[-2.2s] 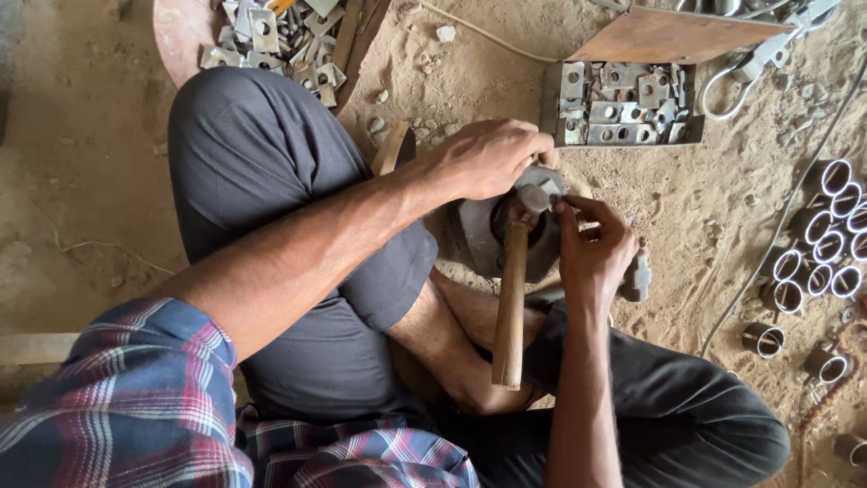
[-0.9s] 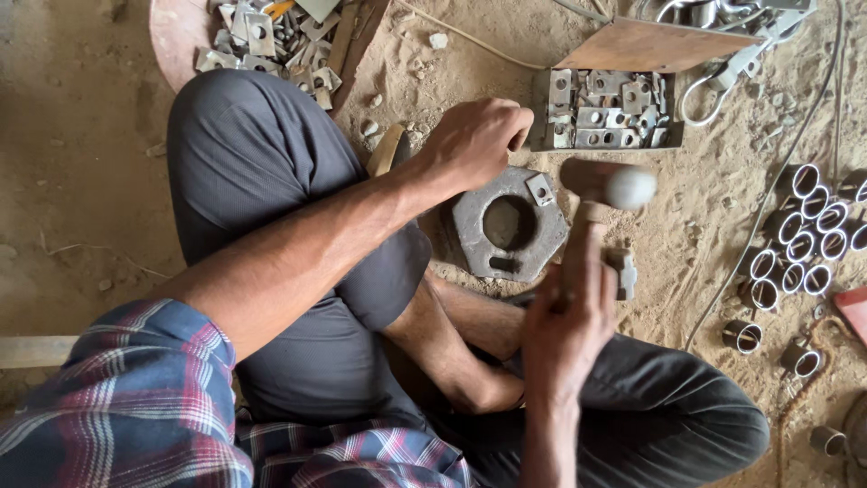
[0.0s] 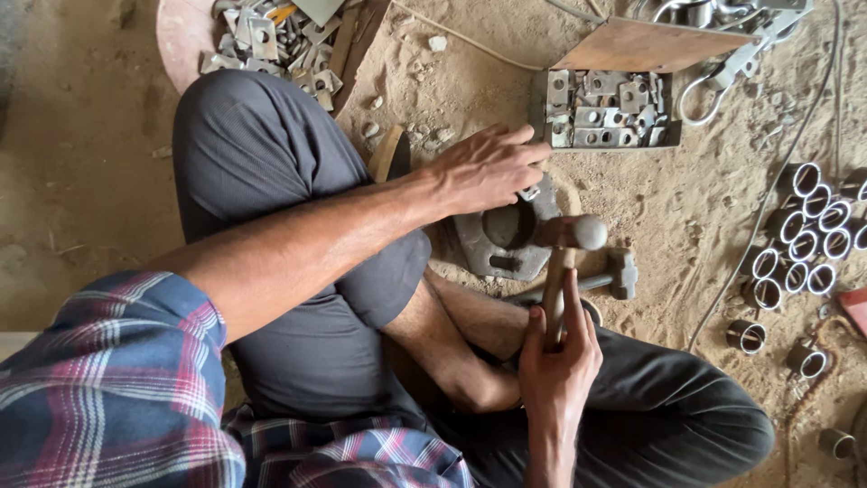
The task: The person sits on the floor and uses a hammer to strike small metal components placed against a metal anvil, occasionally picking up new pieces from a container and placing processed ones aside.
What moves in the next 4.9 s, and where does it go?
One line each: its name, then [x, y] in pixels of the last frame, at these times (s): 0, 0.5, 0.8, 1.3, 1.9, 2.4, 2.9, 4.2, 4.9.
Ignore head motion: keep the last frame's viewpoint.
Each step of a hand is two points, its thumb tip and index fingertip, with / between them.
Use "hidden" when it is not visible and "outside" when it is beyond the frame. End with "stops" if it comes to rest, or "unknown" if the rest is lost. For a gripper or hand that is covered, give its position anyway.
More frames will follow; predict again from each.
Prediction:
wooden-handled ball-peen hammer: [561, 268] [557, 262] [559, 262] [563, 248] [539, 207] [566, 228] [560, 250] [593, 233] [531, 204]
small metal plate with hole: [530, 191] [526, 151] [515, 162] [512, 171] [513, 172] [514, 174] [523, 165] [517, 177] hidden
left hand: [510, 173]/[507, 176] [516, 157]/[538, 145] [511, 170]/[515, 145] [488, 117]/[497, 117] [490, 124]/[501, 121] [498, 173]/[518, 149] [517, 172]/[520, 159] [486, 115]/[507, 104] [493, 143]/[511, 136]
right hand: [537, 310]/[574, 268] [536, 305]/[573, 262] [537, 304]/[574, 262] [542, 289]/[580, 250] [513, 255]/[541, 202] [539, 273]/[577, 232] [534, 291]/[570, 249] [560, 275]/[610, 236] [511, 248]/[543, 199]

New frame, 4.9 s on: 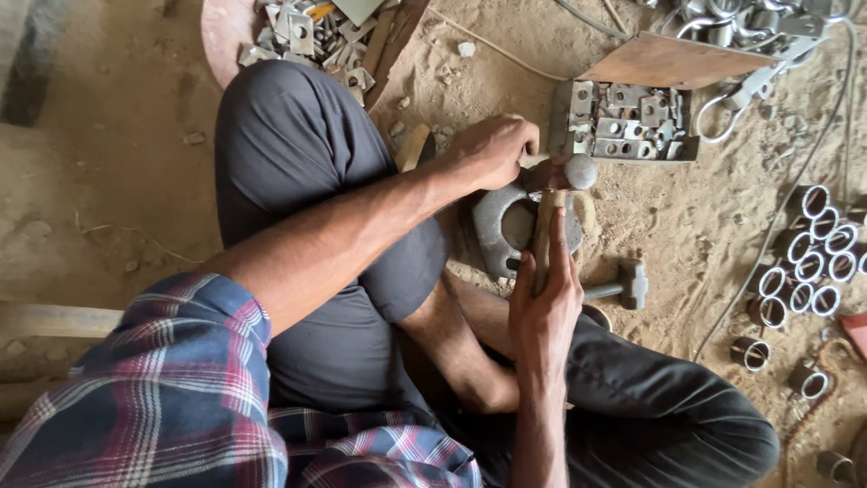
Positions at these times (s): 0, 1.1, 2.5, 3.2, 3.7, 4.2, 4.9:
wooden-handled ball-peen hammer: [550, 214] [570, 215] [588, 259] [601, 254] [565, 221] [575, 224] [566, 214]
left hand: [513, 154]/[531, 149] [510, 163]/[536, 165] [529, 198]/[533, 165] [535, 146]/[530, 138] [521, 143]/[529, 130] [510, 167]/[537, 166] [515, 158]/[534, 157]
right hand: [530, 254]/[564, 209] [549, 253]/[589, 213] [557, 301]/[602, 256] [578, 293]/[620, 256] [545, 257]/[581, 218] [549, 265]/[587, 227] [547, 250]/[583, 207]

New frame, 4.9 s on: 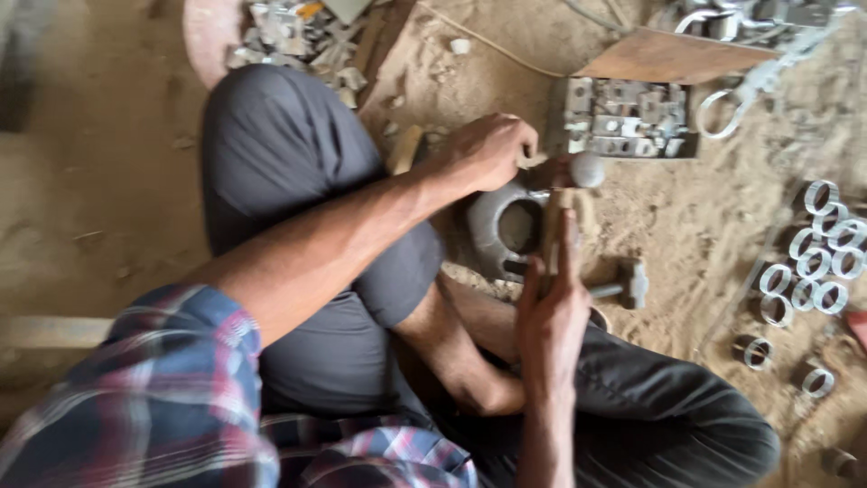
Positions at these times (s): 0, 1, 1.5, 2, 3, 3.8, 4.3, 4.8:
wooden-handled ball-peen hammer: [559, 214] [546, 211] [590, 225] [550, 215] [554, 217] [575, 252] [577, 249] [579, 241]
small metal plate with hole: hidden [520, 159] [532, 187] [531, 180] [529, 165] [585, 106] hidden hidden
left hand: [509, 155]/[528, 154] [503, 159]/[526, 151] [489, 150]/[521, 144] [504, 152]/[534, 149] [516, 171]/[536, 166] [558, 140]/[578, 95] [514, 108]/[535, 99] unknown
right hand: [541, 251]/[577, 207] [523, 256]/[563, 208] [559, 270]/[603, 232] [529, 265]/[568, 215] [531, 268]/[568, 222] [547, 294]/[585, 253] [549, 295]/[585, 254] [551, 290]/[594, 246]

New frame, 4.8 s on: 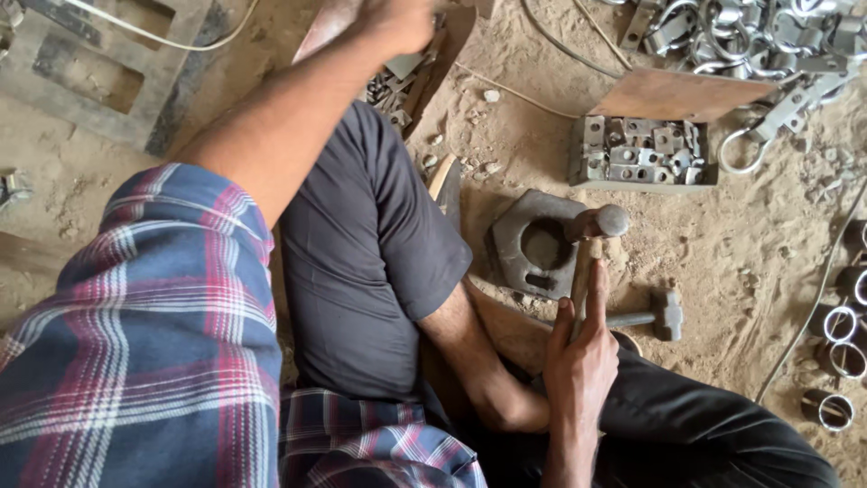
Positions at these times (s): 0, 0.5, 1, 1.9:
small metal plate with hole: hidden hidden [348, 41] [553, 200]

